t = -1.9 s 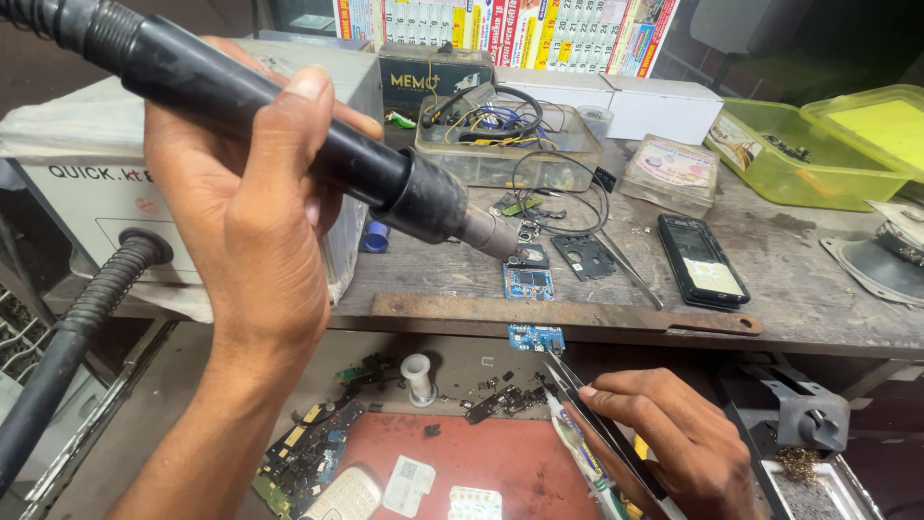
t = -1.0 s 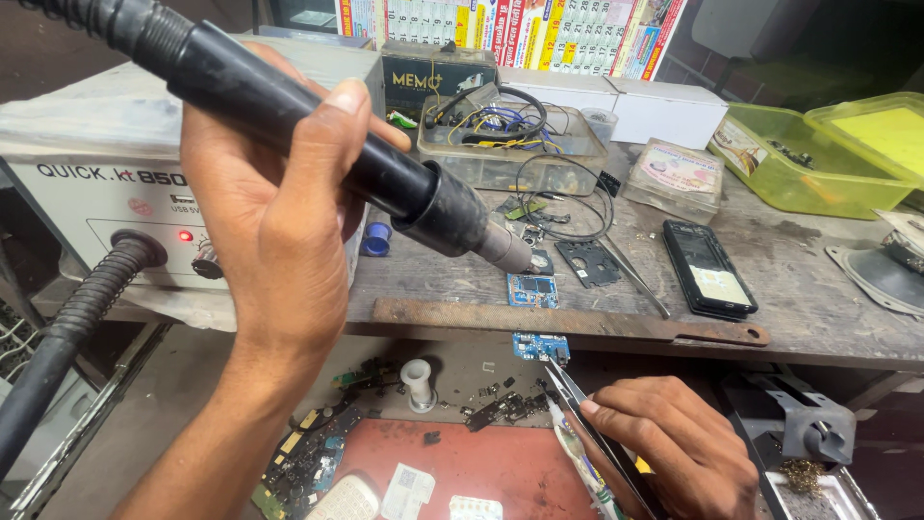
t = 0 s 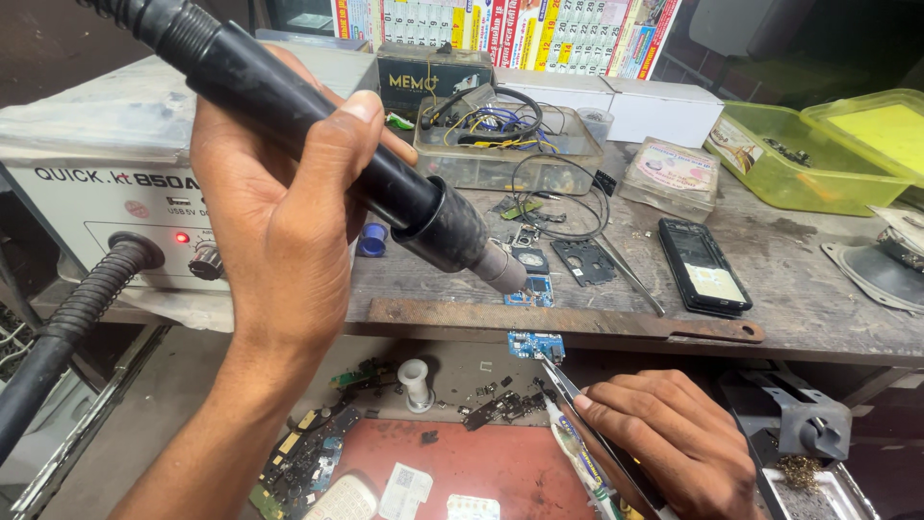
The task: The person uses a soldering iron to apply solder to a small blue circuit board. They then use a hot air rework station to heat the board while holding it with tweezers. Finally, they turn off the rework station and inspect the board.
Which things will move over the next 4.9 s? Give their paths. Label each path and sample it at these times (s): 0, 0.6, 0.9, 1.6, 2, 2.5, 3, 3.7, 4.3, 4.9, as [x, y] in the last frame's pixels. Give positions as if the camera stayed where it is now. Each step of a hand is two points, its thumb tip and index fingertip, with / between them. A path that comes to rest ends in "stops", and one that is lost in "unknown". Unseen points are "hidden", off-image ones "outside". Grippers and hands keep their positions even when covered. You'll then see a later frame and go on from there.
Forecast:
black hot air gun handpiece: [368, 170] [369, 173] [378, 175] [396, 183] [419, 175] [484, 150] [532, 169] [535, 128] [559, 121] [534, 122]
long metal tweezers: [603, 435] [604, 436] [603, 437] [607, 437] [675, 402] [677, 361] [664, 355] [659, 361] stops
left hand: [362, 105]/[328, 122] [362, 114]/[323, 110] [373, 109]/[335, 109] [387, 117]/[350, 118] [424, 98]/[382, 75] [527, 122]/[486, 72] [567, 77]/[519, 95] [570, 108]/[525, 101] [600, 104]/[543, 71] [576, 101]/[536, 88]
right hand: [580, 426]/[592, 398] [579, 424]/[585, 395] [581, 428]/[588, 395] [588, 428]/[590, 390] [615, 402]/[626, 371] [643, 379]/[641, 351] [623, 369]/[623, 350] [618, 374]/[614, 354] stops

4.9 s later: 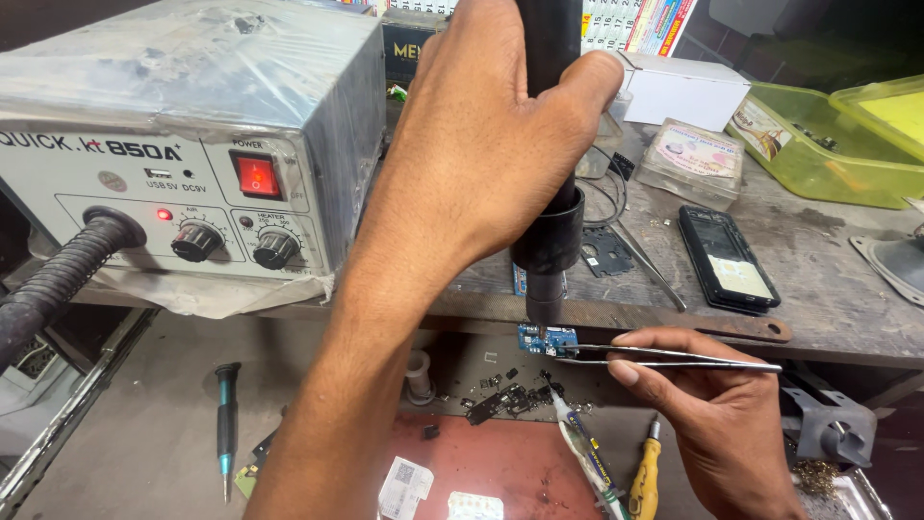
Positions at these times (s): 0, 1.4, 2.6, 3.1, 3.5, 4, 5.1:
left hand: [603, 58]/[554, 43] [596, 54]/[546, 64] [598, 53]/[547, 61] [586, 56]/[547, 35] [592, 55]/[552, 34] [595, 47]/[553, 33] [605, 53]/[570, 43]
right hand: [621, 371]/[621, 348] [628, 368]/[637, 348] [633, 365]/[641, 345] [628, 365]/[635, 345] [629, 364]/[638, 344] stops

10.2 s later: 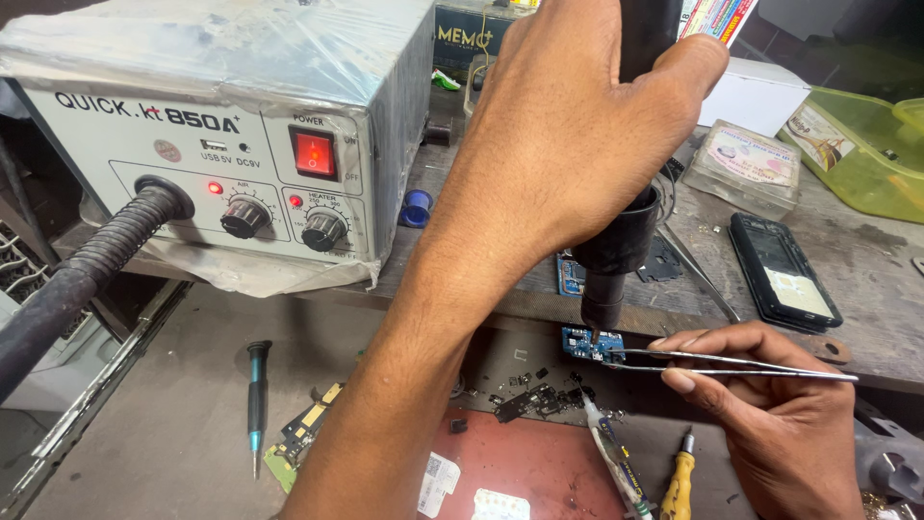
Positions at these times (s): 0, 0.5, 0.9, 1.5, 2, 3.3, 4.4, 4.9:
black hot air gun handpiece: [644, 64] [644, 64] [646, 64] [651, 64] [661, 66] [664, 68] [658, 67] [653, 66]
left hand: [697, 47]/[654, 32] [705, 45]/[655, 30] [711, 41]/[665, 14] [709, 52]/[662, 39] [721, 55]/[672, 31] [725, 57]/[673, 8] [714, 54]/[666, 37] [712, 54]/[660, 36]

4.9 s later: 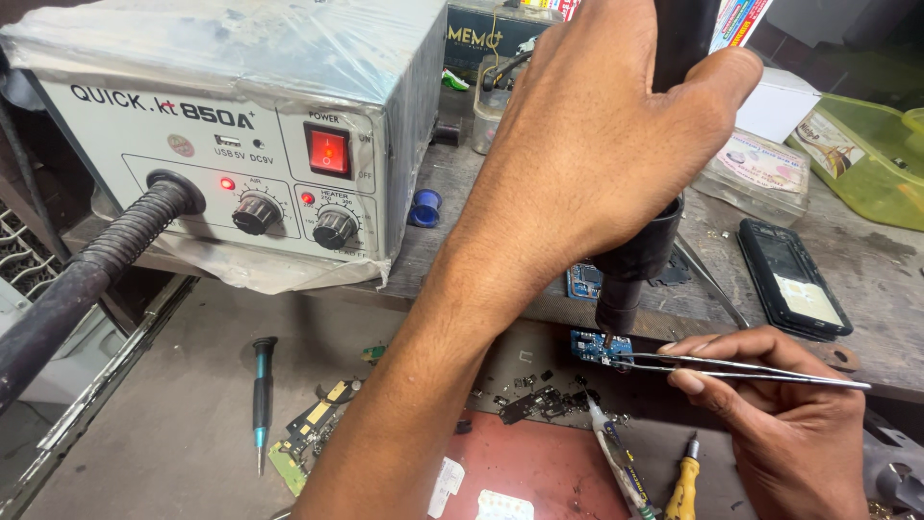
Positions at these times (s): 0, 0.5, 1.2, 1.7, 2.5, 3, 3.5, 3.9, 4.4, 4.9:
left hand: [739, 61]/[685, 43] [744, 61]/[696, 32] [747, 63]/[697, 39] [747, 58]/[695, 14] [743, 67]/[683, 19] [752, 65]/[693, 19] [744, 69]/[683, 24] [749, 66]/[688, 29] [743, 70]/[685, 29] [736, 68]/[678, 15]

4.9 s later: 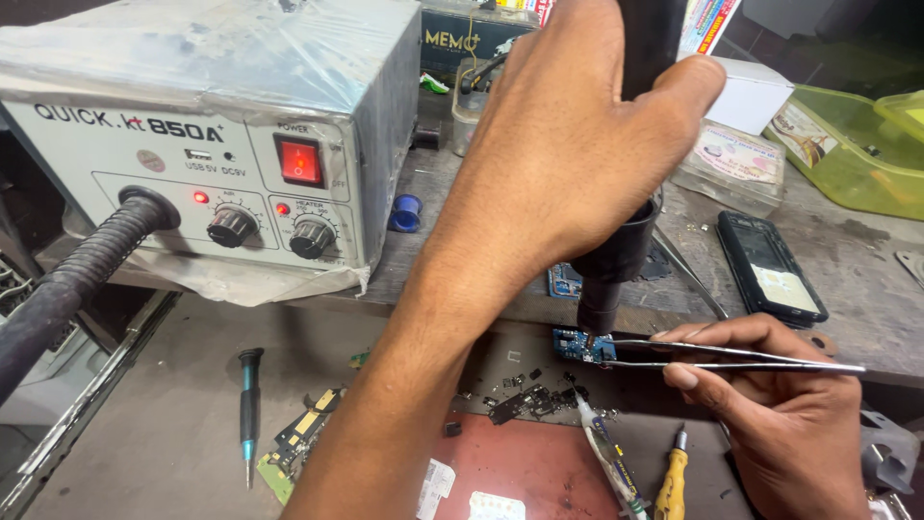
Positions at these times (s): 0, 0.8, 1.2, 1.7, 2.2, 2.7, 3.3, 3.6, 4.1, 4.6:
long metal tweezers: [735, 358] [748, 366] [745, 366] [741, 366] [738, 367] [735, 367] [727, 368] [726, 370] stops
left hand: [703, 69]/[646, 17] [701, 70]/[643, 31] [699, 69]/[636, 27] [700, 75]/[642, 31] [690, 82]/[636, 47] [697, 81]/[645, 39] [698, 88]/[637, 17] [700, 85]/[637, 10] [697, 84]/[639, 8] [698, 80]/[632, 10]
right hand: [682, 371]/[690, 345] [686, 375]/[695, 349] [683, 375]/[695, 355] [679, 375]/[691, 353] [680, 377]/[691, 356] [676, 377]/[691, 358] [672, 376]/[684, 356] stops

